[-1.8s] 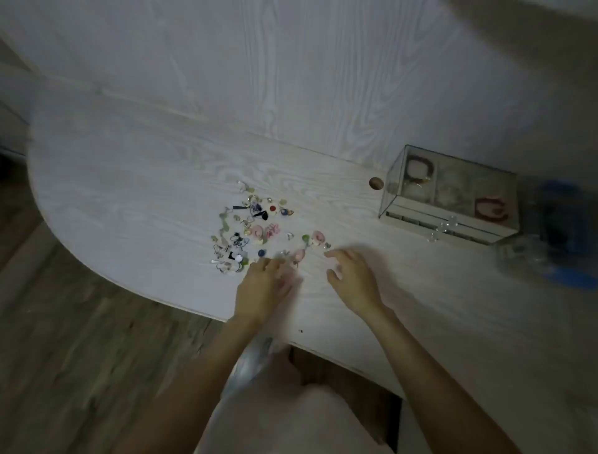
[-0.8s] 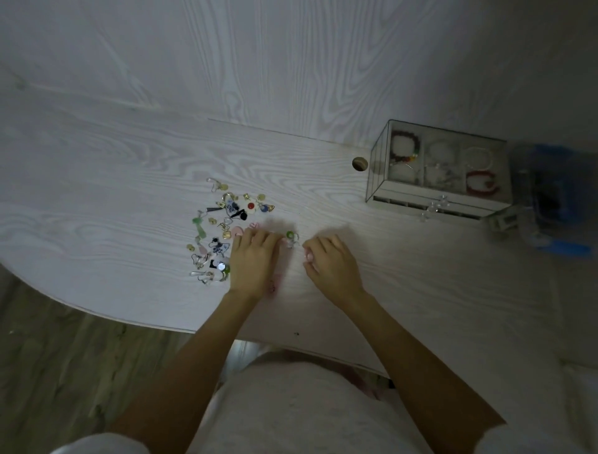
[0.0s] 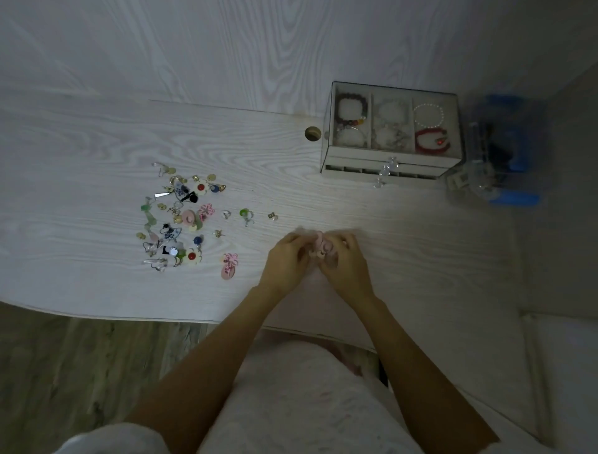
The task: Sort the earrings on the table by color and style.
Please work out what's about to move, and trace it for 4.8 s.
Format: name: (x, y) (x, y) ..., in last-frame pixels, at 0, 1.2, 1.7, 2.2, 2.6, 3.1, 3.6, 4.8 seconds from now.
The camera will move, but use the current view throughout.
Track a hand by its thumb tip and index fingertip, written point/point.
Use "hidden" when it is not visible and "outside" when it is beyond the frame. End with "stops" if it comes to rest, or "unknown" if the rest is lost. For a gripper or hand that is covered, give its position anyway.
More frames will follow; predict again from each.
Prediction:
pink ring earring with cream heart: (326, 248) (319, 262) stops
pink ring earring with cream heart: (317, 245) (309, 256) stops
pink ring earring with cream heart: (228, 271) hidden hidden (206, 265) (211, 264) (245, 270) (259, 275) (255, 280)
pink ring earring with cream heart: (189, 217) (189, 217) (189, 217) (189, 217) (189, 225) (272, 265) (281, 272) (272, 248)
bright pink bow earring: (230, 259) (229, 267) (226, 269) (234, 254) (239, 243) (246, 229) stops
left hand: (305, 251)/(315, 239) (233, 280)/(218, 268) (219, 274)/(213, 272) (207, 270)/(201, 269) (214, 273)/(207, 263) (247, 282)/(246, 258) (262, 286)/(261, 263) (245, 254)/(252, 245)
right hand: (317, 257)/(319, 240) (241, 274)/(218, 258) (233, 269)/(223, 260) (219, 218)/(209, 211) (189, 227)/(179, 214) (272, 269)/(266, 260) (283, 280)/(273, 263) (268, 248)/(268, 248)

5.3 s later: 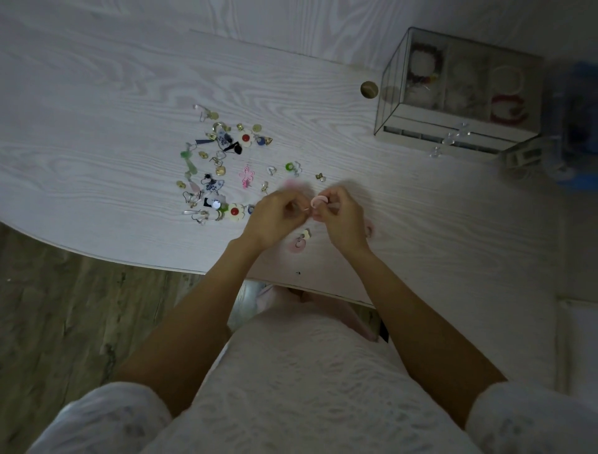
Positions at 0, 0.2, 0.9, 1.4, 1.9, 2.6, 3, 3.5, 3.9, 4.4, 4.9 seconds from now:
pink ring earring with cream heart: (301, 242) (301, 242) (301, 242) (301, 242) (301, 242) (304, 245) (306, 246) (322, 256) stops
pink ring earring with cream heart: (319, 201) (320, 196) (327, 200) (319, 196) (319, 195) (322, 222) (321, 242) (334, 258) hidden hidden hidden
pale green dangle earring: (305, 208) (305, 207) (305, 202) (305, 198) (283, 196) (255, 192) (255, 192) (255, 192) (255, 192) (257, 186) (260, 180)
left hand: (307, 212)/(308, 210) (303, 206)/(310, 204) (307, 200)/(309, 197) (304, 200)/(309, 198) (306, 194)/(307, 197) (301, 232)/(291, 207) (302, 251)/(310, 232) (316, 262)/(323, 238) (296, 253)/(302, 236) (196, 166)/(180, 162) (185, 156)/(189, 147)
right hand: (316, 200)/(318, 200) (318, 194)/(320, 194) (327, 206)/(322, 199) (312, 203)/(313, 200) (311, 197)/(313, 194) (321, 219)/(332, 218) (325, 243)/(325, 236) (321, 263)/(330, 248) (326, 256)/(329, 241) (263, 196)/(252, 190) (274, 185)/(263, 178)

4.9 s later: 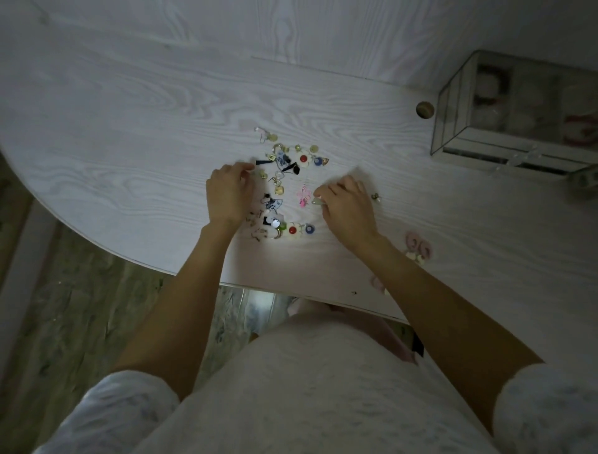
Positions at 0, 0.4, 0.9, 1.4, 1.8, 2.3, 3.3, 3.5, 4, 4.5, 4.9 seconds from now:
pale green dangle earring: (259, 176) (270, 173) (401, 201) (412, 210) (378, 232) (380, 238) stops
pale green dangle earring: (318, 200) (334, 191) (427, 196) (426, 210) (387, 230) (389, 236) stops
green bead earring with white petals: (346, 187) (346, 187) (346, 187) (346, 187) (346, 187) (346, 187) (337, 185) (335, 188) (333, 231) (331, 236) (336, 240)
green bead earring with white petals: (282, 226) (282, 226) (282, 226) (282, 226) (282, 226) (282, 226) (282, 226) (282, 226) (282, 226) (285, 226) (285, 213)
left hand: (247, 176)/(249, 167) (265, 170)/(274, 168) (400, 204)/(403, 200) (401, 213)/(408, 204) (378, 235)/(376, 223) (356, 222)/(358, 207) (267, 179)/(273, 170) (262, 205)/(264, 192) (274, 235)/(272, 220) (283, 231)/(283, 222) (282, 214)/(281, 211)
right hand: (331, 205)/(320, 198) (345, 190)/(334, 184) (426, 198)/(422, 190) (424, 216)/(420, 202) (391, 230)/(386, 225) (400, 217)/(391, 210) (338, 187)/(335, 182) (343, 187)/(337, 186) (334, 233)/(330, 228) (336, 238)/(328, 229) (339, 242)/(334, 235)

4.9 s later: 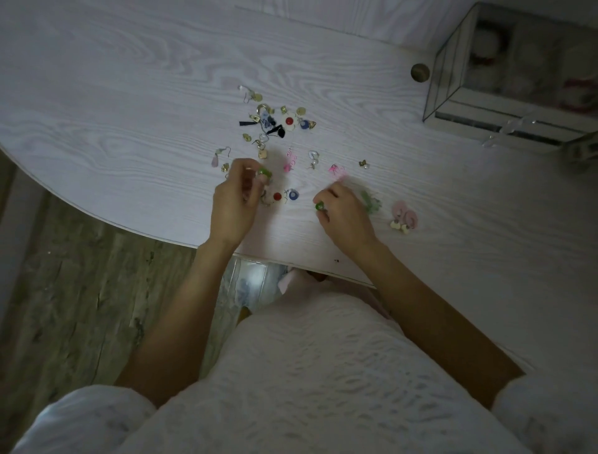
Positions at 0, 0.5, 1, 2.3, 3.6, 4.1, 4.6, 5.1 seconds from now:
green bead earring with white petals: (320, 206) (332, 225) (340, 233) stops
green bead earring with white petals: (265, 174) (324, 223) (333, 233) stops
white flower earring with red and blue beads: (278, 197) (278, 197) (278, 197) (297, 184) (327, 203) (314, 206) stops
white flower earring with red and blue beads: (290, 121) (290, 121) (290, 121) (288, 121) (310, 212) (305, 220) stops
left hand: (262, 176)/(262, 172) (312, 238)/(320, 216) (324, 245)/(330, 225) (292, 119)/(288, 111) (314, 218)/(308, 197) (298, 210)/(296, 194) (282, 162)/(286, 157) (287, 155)/(290, 149)
right hand: (324, 209)/(318, 202) (338, 237)/(331, 219) (345, 241)/(338, 228) (304, 193)/(298, 174) (339, 216)/(331, 188) (317, 210)/(318, 192) (342, 170)/(335, 165) (337, 172)/(335, 170)

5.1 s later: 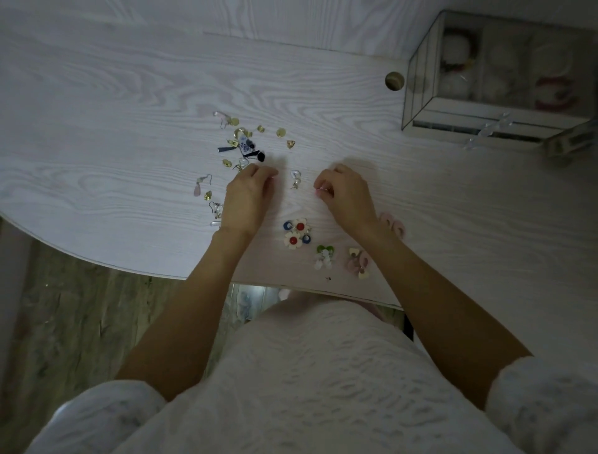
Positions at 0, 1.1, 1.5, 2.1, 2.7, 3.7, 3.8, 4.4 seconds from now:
bright pink bow earring: (271, 181) (405, 265) (394, 271) stops
bright pink bow earring: (320, 192) (421, 263) (407, 272) (396, 272) stops
small metallic stud earring: (347, 178) (347, 178) (347, 178) (347, 178) hidden (324, 180) (323, 180) (329, 192)
small metallic stud earring: (295, 183) (295, 183) (295, 183) (296, 182) (296, 180) (285, 186) (286, 186) (324, 192)
left hand: (269, 178)/(272, 172) (402, 274)/(401, 257) (390, 278)/(392, 263) (311, 203)/(313, 191) (296, 183)/(293, 169) (281, 189)/(275, 173) (285, 187)/(281, 180) (318, 190)/(323, 183)
right hand: (321, 190)/(318, 188) (425, 262)/(423, 255) (407, 274)/(406, 260) (373, 203)/(364, 193) (330, 181)/(324, 173) (321, 183)/(323, 173) (325, 181)/(323, 178) (338, 199)/(327, 186)

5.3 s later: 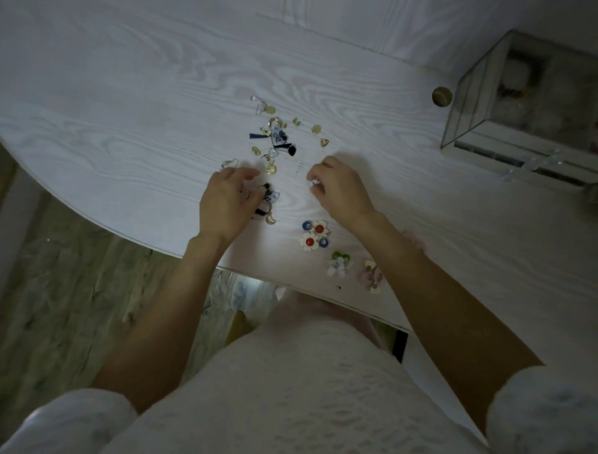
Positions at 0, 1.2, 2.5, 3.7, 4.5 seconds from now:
blue patterned earring with black bar: (269, 197) (319, 142) (345, 165) (383, 194) (382, 194)
blue patterned earring with black bar: (278, 137) (278, 137) (314, 132) (377, 192) (377, 189)
left hand: (258, 191)/(255, 174) (262, 155)/(263, 138) (320, 132)/(310, 133) (368, 194)/(380, 165) (253, 179)/(245, 146)
right hand: (317, 185)/(311, 178) (318, 146)/(317, 143) (351, 161)/(350, 161) (386, 203)/(388, 180) (304, 158)/(286, 140)

